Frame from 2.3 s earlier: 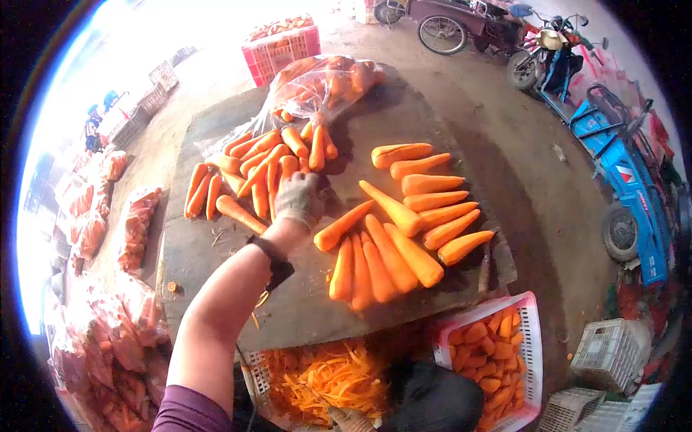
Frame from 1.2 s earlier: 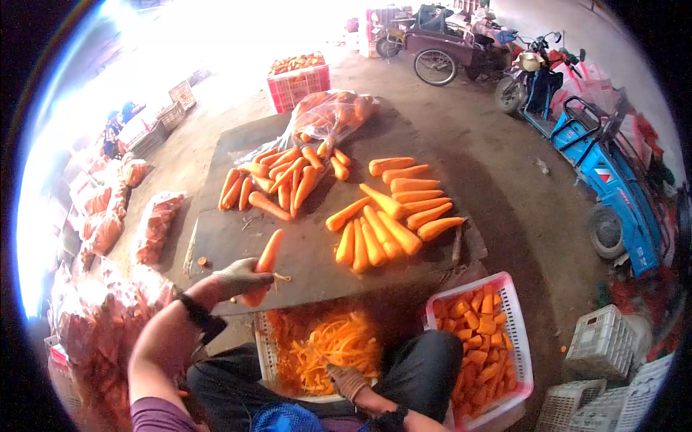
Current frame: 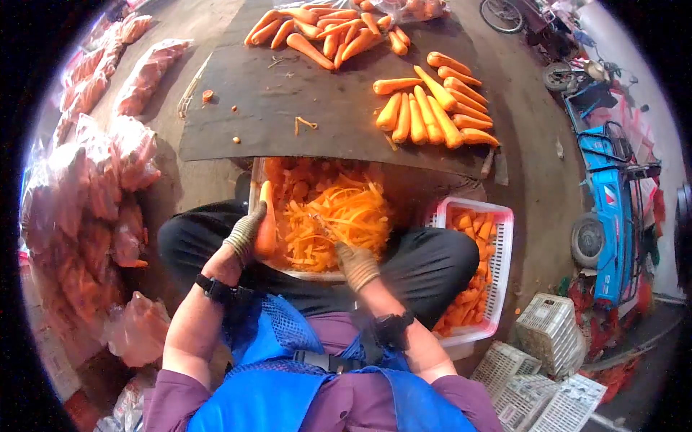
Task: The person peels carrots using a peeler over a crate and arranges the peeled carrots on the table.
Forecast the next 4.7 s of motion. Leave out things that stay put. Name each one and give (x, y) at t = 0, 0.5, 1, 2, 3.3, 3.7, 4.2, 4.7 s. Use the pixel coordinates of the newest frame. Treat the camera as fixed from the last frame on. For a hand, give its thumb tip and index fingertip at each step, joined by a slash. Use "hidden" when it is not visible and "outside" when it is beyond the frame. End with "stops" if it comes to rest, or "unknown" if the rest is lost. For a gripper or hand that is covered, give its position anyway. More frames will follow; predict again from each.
long carrot: (265, 221) (275, 228) (292, 227) (289, 234) (300, 255) (288, 233) (302, 232) (291, 253)
metal peeler: (323, 228) (313, 236) (299, 250) (310, 235) (333, 218) (309, 237) (304, 249) (315, 225)
left hand: (265, 203)/(279, 213) (268, 206)/(286, 218) (284, 206)/(300, 215) (286, 214)/(299, 225) (296, 235)/(312, 252) (286, 212)/(300, 222) (299, 212)/(310, 226) (289, 234)/(304, 250)
right hand: (335, 243)/(343, 257) (332, 253)/(340, 269) (315, 262)/(329, 269) (331, 251)/(337, 263) (349, 233)/(348, 251) (330, 251)/(335, 263) (325, 259)/(331, 265) (335, 239)/(337, 253)

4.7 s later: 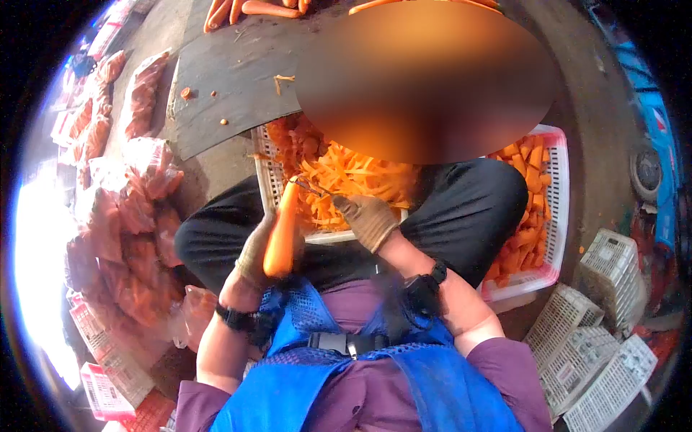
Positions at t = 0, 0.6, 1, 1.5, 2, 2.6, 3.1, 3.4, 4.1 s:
long carrot: (282, 229) (296, 192) (290, 260) (293, 197) (302, 203) (284, 206) (300, 195) (293, 246) (287, 189)
metal peeler: (313, 188) (304, 210) (328, 195) (305, 207) (314, 214) (305, 202) (305, 212) (316, 190) (300, 209)
left hand: (273, 210)/(298, 222) (285, 176)/(303, 182) (278, 234)/(302, 253) (282, 176)/(303, 183) (292, 182)/(316, 192) (273, 186)/(296, 192) (291, 176)/(311, 180) (284, 216)/(308, 230) (274, 169)/(293, 173)
right hand: (335, 200)/(350, 212) (322, 223)/(341, 228) (338, 195)/(348, 208) (329, 218)/(346, 225) (328, 220)/(342, 224) (329, 214)/(346, 224) (324, 220)/(341, 228) (336, 201)/(348, 213) (323, 220)/(343, 227)

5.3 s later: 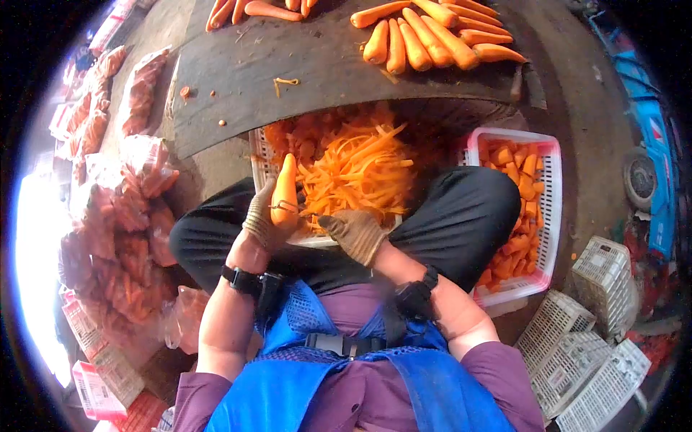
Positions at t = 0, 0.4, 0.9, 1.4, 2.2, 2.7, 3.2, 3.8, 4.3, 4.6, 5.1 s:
long carrot: (284, 192) (296, 205) (291, 227) (274, 215) (299, 248) (279, 203) (302, 208) (279, 208) (295, 205) (278, 249) (282, 191)
metal peeler: (296, 211) (301, 222) (323, 179) (313, 202) (320, 186) (307, 200) (320, 197) (304, 202) (310, 206) (313, 186) (299, 206)
left hand: (273, 173)/(294, 177) (286, 183)/(308, 190) (275, 204)/(303, 218) (260, 193)/(285, 200) (291, 219)/(314, 240) (269, 180)/(294, 192) (292, 182)/(316, 198) (267, 188)/(292, 194) (287, 184)/(310, 199) (266, 228)/(292, 246) (275, 175)/(290, 181)
right hand: (320, 221)/(335, 229) (319, 232)/(331, 231) (339, 196)/(349, 211) (332, 206)/(345, 219) (337, 201)/(345, 212) (327, 213)/(342, 223) (332, 206)/(339, 208) (325, 215)/(342, 224) (330, 212)/(338, 218) (334, 198)/(346, 211) (323, 219)/(340, 228)

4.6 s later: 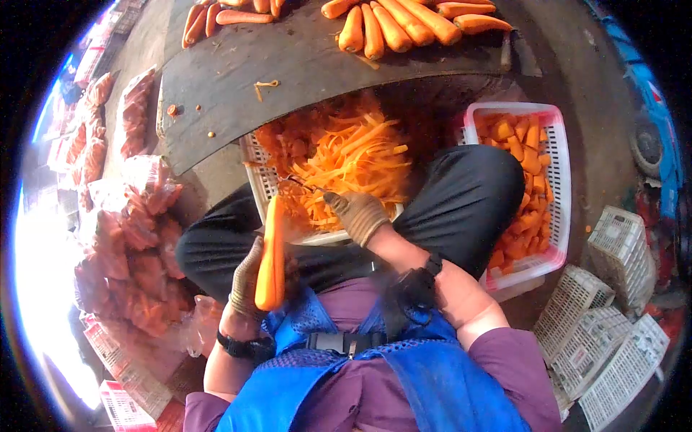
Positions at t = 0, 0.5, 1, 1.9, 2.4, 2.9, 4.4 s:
long carrot: (271, 255) (274, 195) (288, 262) (283, 198) (267, 266) (281, 225) (261, 89)
metal peeler: (304, 186) (291, 209) (308, 188) (294, 215) (302, 188) (299, 195) (318, 199)
left hand: (258, 236)/(285, 250) (264, 180)/(281, 183) (277, 239)/(303, 258) (270, 181)/(292, 184) (252, 251)/(283, 256) (268, 210)/(289, 214) (269, 94)/(262, 81)
right hand: (325, 196)/(342, 207) (315, 219)/(336, 225) (328, 195)/(337, 194) (314, 223)/(337, 229) (324, 197)/(338, 208) (322, 206)/(344, 220) (327, 214)/(334, 211)

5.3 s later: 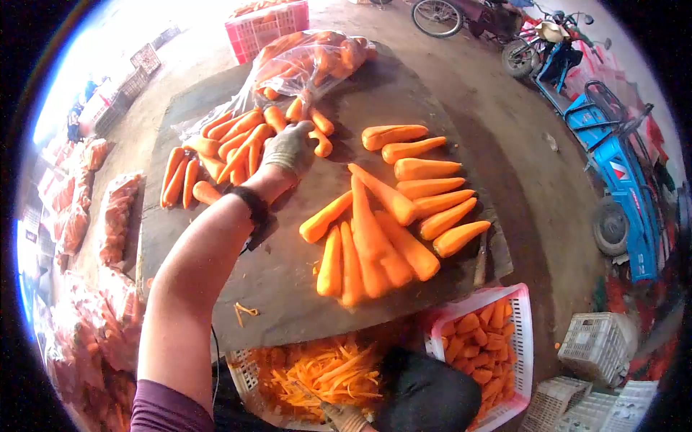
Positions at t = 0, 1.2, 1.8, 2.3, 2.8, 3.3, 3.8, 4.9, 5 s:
short carrot: (320, 141) outside outside outside outside outside outside outside outside
metal peeler: (309, 392) (305, 410) outside outside outside outside (288, 426) outside outside
left hand: (313, 143)/(312, 138) outside (252, 410)/(271, 412) outside/(276, 431) (254, 425)/(272, 425) (276, 431)/(289, 431) (258, 429)/(275, 431) (262, 430)/(276, 427) (264, 422)/(279, 419)
right hand: (329, 415)/(323, 407) (312, 419)/(318, 420) outside outside outside outside outside outside outside

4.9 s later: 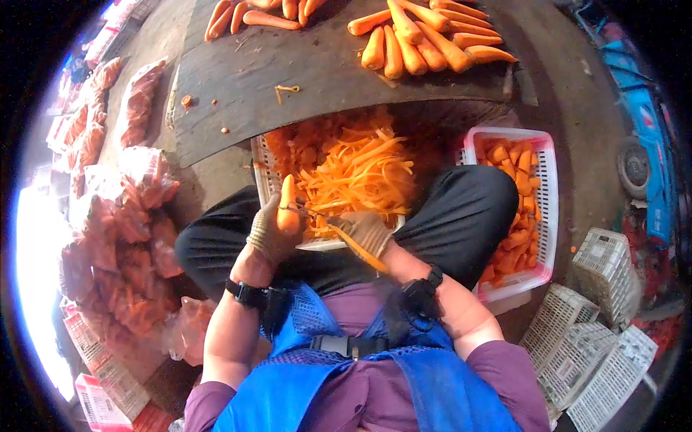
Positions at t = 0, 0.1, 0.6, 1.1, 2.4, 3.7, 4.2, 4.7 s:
short carrot: (288, 205) (292, 199) (292, 253) (299, 195) (285, 240) (298, 223) (287, 209) (291, 248)
metal peeler: (304, 212) (303, 212) (319, 201) (309, 211) (308, 210) (313, 221) (305, 211) (324, 204)
left hand: (282, 193)/(299, 196) (286, 184)/(303, 187) (285, 227)/(306, 243) (290, 182)/(309, 184) (275, 217)/(294, 224) (294, 202)/(310, 212) (280, 191)/(298, 193) (281, 221)/(302, 228)
right hand: (330, 223)/(339, 233) (329, 223)/(339, 235) (336, 210)/(343, 212) (329, 220)/(346, 232) (324, 218)/(332, 218) (331, 220)/(346, 228) (329, 218)/(340, 228) (331, 214)/(340, 213)

